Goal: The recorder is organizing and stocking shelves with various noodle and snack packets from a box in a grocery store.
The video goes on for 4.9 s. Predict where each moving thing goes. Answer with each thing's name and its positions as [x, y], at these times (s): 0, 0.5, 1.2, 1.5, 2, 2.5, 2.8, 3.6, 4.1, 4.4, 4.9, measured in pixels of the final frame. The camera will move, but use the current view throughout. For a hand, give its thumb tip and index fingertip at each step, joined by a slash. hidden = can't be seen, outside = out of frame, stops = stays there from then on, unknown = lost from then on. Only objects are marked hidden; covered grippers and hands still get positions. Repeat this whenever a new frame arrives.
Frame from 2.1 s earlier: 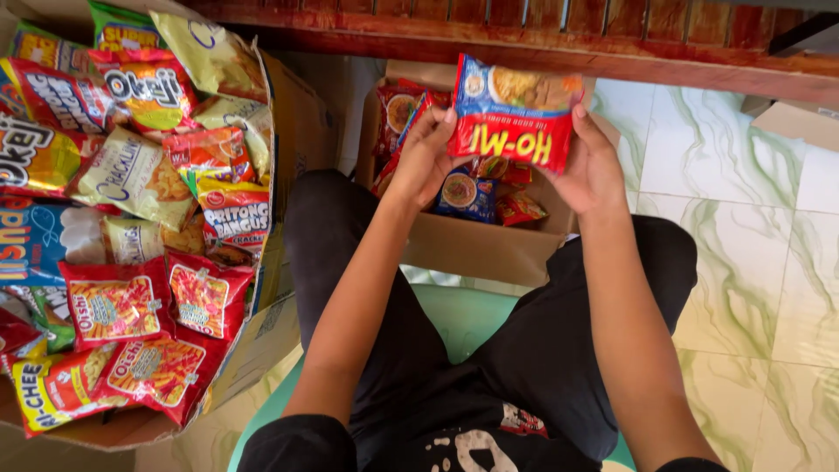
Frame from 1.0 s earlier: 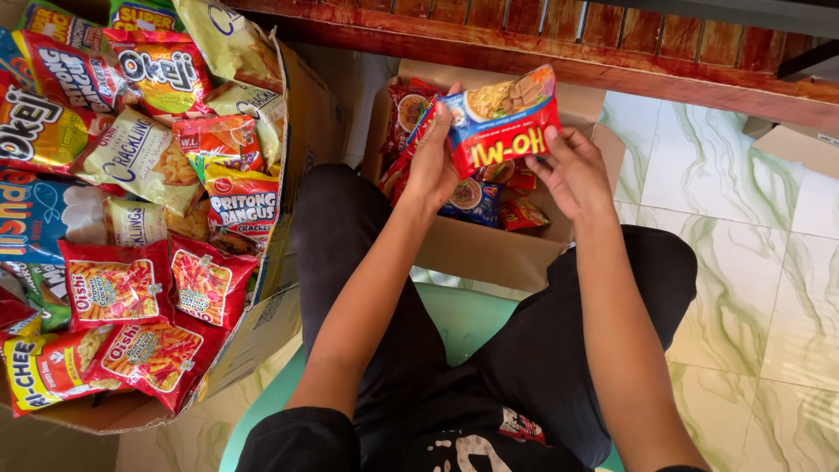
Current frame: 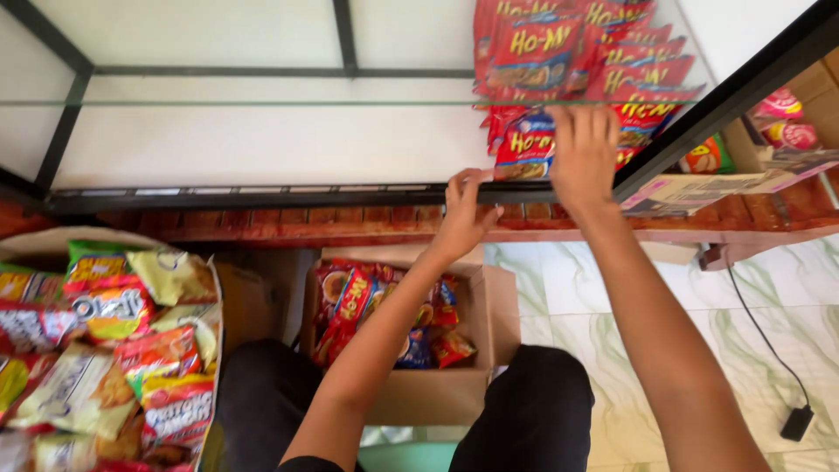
red Ho-Mi noodle packet: [527, 147] [526, 154] [521, 141] [585, 126] stops
red Ho-Mi noodle packet: [354, 302] [354, 302] [354, 302] [354, 302] [354, 302] [363, 270] [375, 247] [592, 149] [585, 151] [590, 150] [592, 153]
left hand: [498, 213]/[495, 176] [508, 97]/[505, 81] [521, 107]/[482, 71] [477, 204]/[466, 179] [367, 324]/[364, 318] [380, 311]/[366, 308] [380, 286]/[373, 275] [540, 152]/[533, 124] [555, 152]/[540, 106] [562, 170]/[535, 113] [547, 175]/[533, 106]
right hand: [564, 135]/[557, 110] [553, 154]/[544, 119] [541, 134]/[543, 91] [507, 182]/[503, 148] [421, 317]/[413, 302] [412, 298]/[411, 298] [419, 282]/[440, 258] [588, 171]/[599, 133] [582, 171]/[575, 112] [592, 167]/[601, 145] [608, 197]/[600, 170]

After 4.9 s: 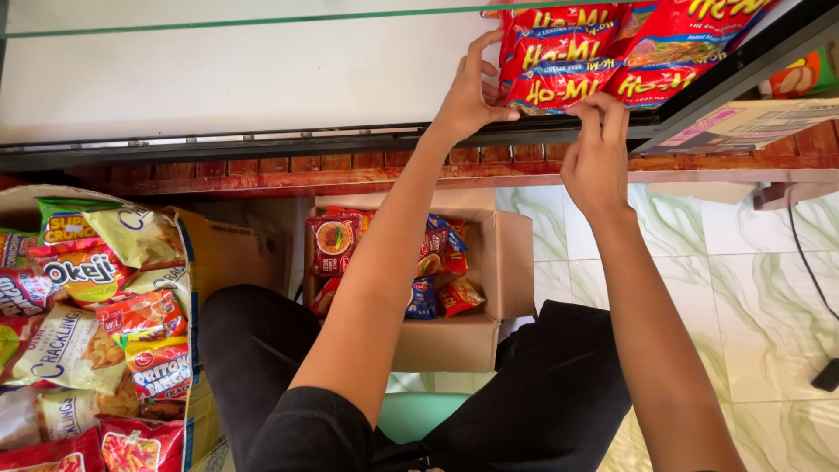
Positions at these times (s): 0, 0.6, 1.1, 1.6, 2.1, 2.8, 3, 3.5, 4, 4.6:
red Ho-Mi noodle packet: [557, 90] [550, 89] [559, 89] [527, 80] stops
blue Lucky Me noodle packet: [421, 298] [421, 298] [421, 298] [421, 298] [421, 298] [444, 261] [421, 239] [418, 241] [406, 241] [396, 232]
left hand: [518, 118]/[499, 31] [512, 107]/[504, 47] [528, 105]/[502, 29] [439, 254]/[443, 242] [414, 309]/[409, 293] [401, 278]/[396, 262] [382, 240]/[386, 231] [394, 235]/[397, 224] [376, 229]/[376, 238] [359, 229]/[361, 232]
right hand: [582, 143]/[572, 111] [581, 150]/[581, 108] [553, 160]/[561, 97] [483, 242]/[481, 211] [464, 285]/[466, 276] [461, 258]/[465, 251] [446, 234]/[458, 211] [459, 216]/[454, 225] [449, 225]/[449, 234] [446, 239]/[445, 241]

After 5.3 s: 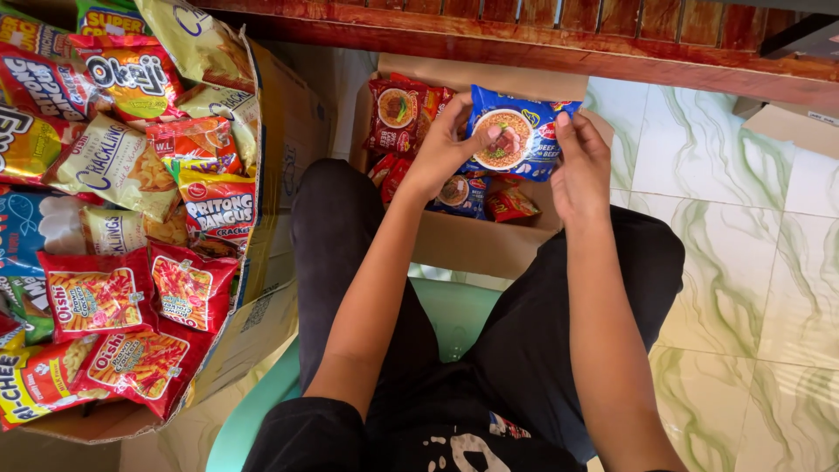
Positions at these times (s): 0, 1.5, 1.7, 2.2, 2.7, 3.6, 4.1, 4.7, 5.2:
blue Lucky Me noodle packet: [519, 135] [528, 148] [523, 151] [504, 90] outside outside hidden hidden hidden
blue Lucky Me noodle packet: [460, 195] [460, 195] [460, 195] [460, 195] [460, 195] [460, 195] [460, 195] [460, 195] [459, 147]
left hand: [496, 125]/[488, 99] [488, 115]/[504, 125] [482, 120]/[502, 124] [461, 51]/[463, 46] outside outside outside [455, 190]/[446, 191] [449, 194]/[440, 189]
right hand: [569, 117]/[561, 115] [595, 111]/[561, 109] [587, 114]/[569, 116] [569, 60]/[595, 41] outside outside outside [489, 183]/[490, 176] [466, 173]/[464, 169]

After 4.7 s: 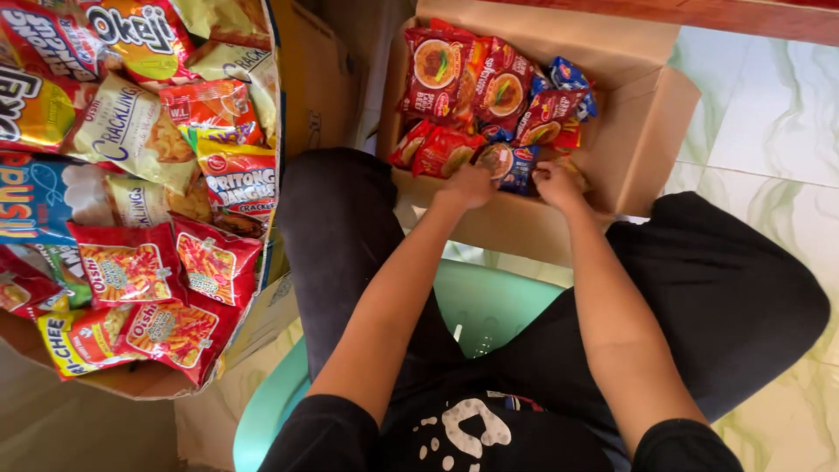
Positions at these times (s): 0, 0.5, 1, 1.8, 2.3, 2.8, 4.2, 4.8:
blue Lucky Me noodle packet: [506, 165] [506, 161] [513, 165] [563, 167] [651, 162] [677, 163] [556, 158] [485, 234]
dark red spicy noodle packet: [503, 87] [503, 87] [503, 87] [503, 87] [514, 100] [519, 182] [483, 206] [483, 206]
left hand: [494, 183]/[485, 182] [488, 187]/[478, 180] [472, 182]/[471, 175] [491, 162]/[489, 158] [506, 135]/[509, 98] [486, 190]/[503, 194] [521, 84]/[529, 90] [477, 86]/[485, 88]
right hand: [533, 175]/[534, 166] [508, 166]/[506, 160] [510, 168]/[502, 172] [580, 184]/[567, 168] [681, 191]/[652, 155] [692, 200]/[665, 153] [625, 97]/[607, 79] [638, 96]/[609, 68]

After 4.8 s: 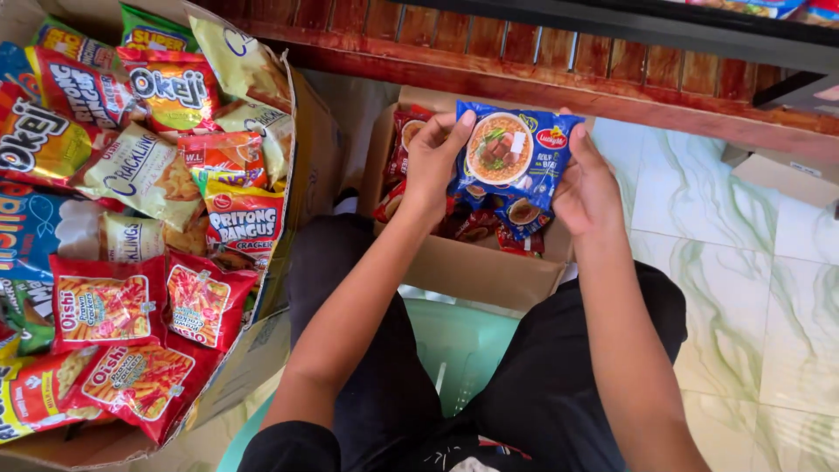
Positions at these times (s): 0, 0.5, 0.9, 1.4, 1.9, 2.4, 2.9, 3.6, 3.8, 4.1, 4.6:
blue Lucky Me noodle packet: [514, 151] [485, 151] [466, 133] [483, 121] [589, 5] outside outside hidden hidden hidden hidden
blue Lucky Me noodle packet: [524, 214] [524, 214] [524, 214] [524, 214] [524, 214] [524, 214] [524, 214] [524, 214] [524, 214] [511, 196] [507, 189]
left hand: [468, 119]/[473, 122] [438, 114]/[422, 114] [428, 107]/[412, 104] [436, 94]/[417, 92] [550, 34]/outside outside outside [527, 142]/[541, 126] [492, 204]/[495, 196] [487, 221]/[499, 208] [500, 198]/[501, 192]
right hand: [584, 130]/[561, 114] [510, 168]/[490, 158] [524, 147]/[511, 142] [537, 133]/[527, 123] [637, 11]/outside outside outside [556, 134]/[573, 105] [530, 202]/[528, 186] [522, 230]/[515, 209] [509, 208]/[544, 187]

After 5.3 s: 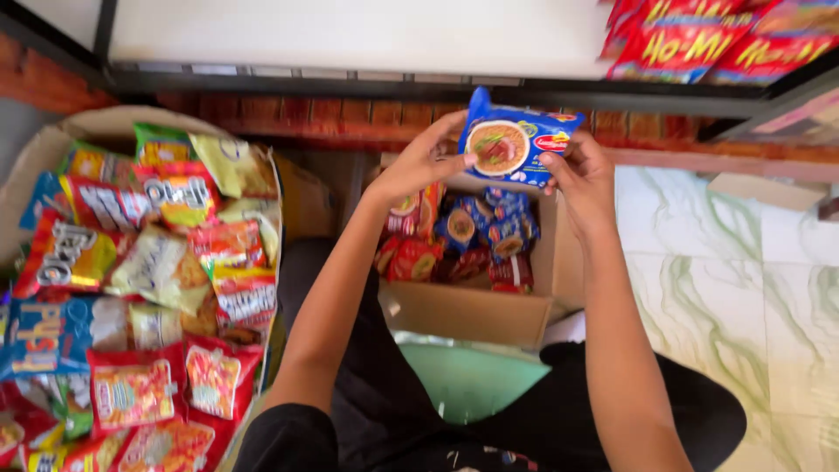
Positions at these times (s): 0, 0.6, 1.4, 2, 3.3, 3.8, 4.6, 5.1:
blue Lucky Me noodle packet: [519, 144] outside outside hidden hidden hidden hidden hidden
blue Lucky Me noodle packet: [509, 236] [509, 236] [509, 236] [513, 232] [511, 187] [515, 201] [492, 211] [492, 217]
left hand: [474, 153]/[475, 116] outside outside [496, 239]/[506, 221] [468, 171]/[491, 178] [471, 187]/[480, 184] [445, 200]/[436, 195] [444, 197]/[439, 198]
right hand: [539, 155]/[552, 135] [500, 28]/outside [551, 50]/outside [524, 244]/[527, 223] [552, 192]/[538, 183] [574, 195]/[547, 187] [537, 206]/[542, 206] [546, 203]/[534, 212]

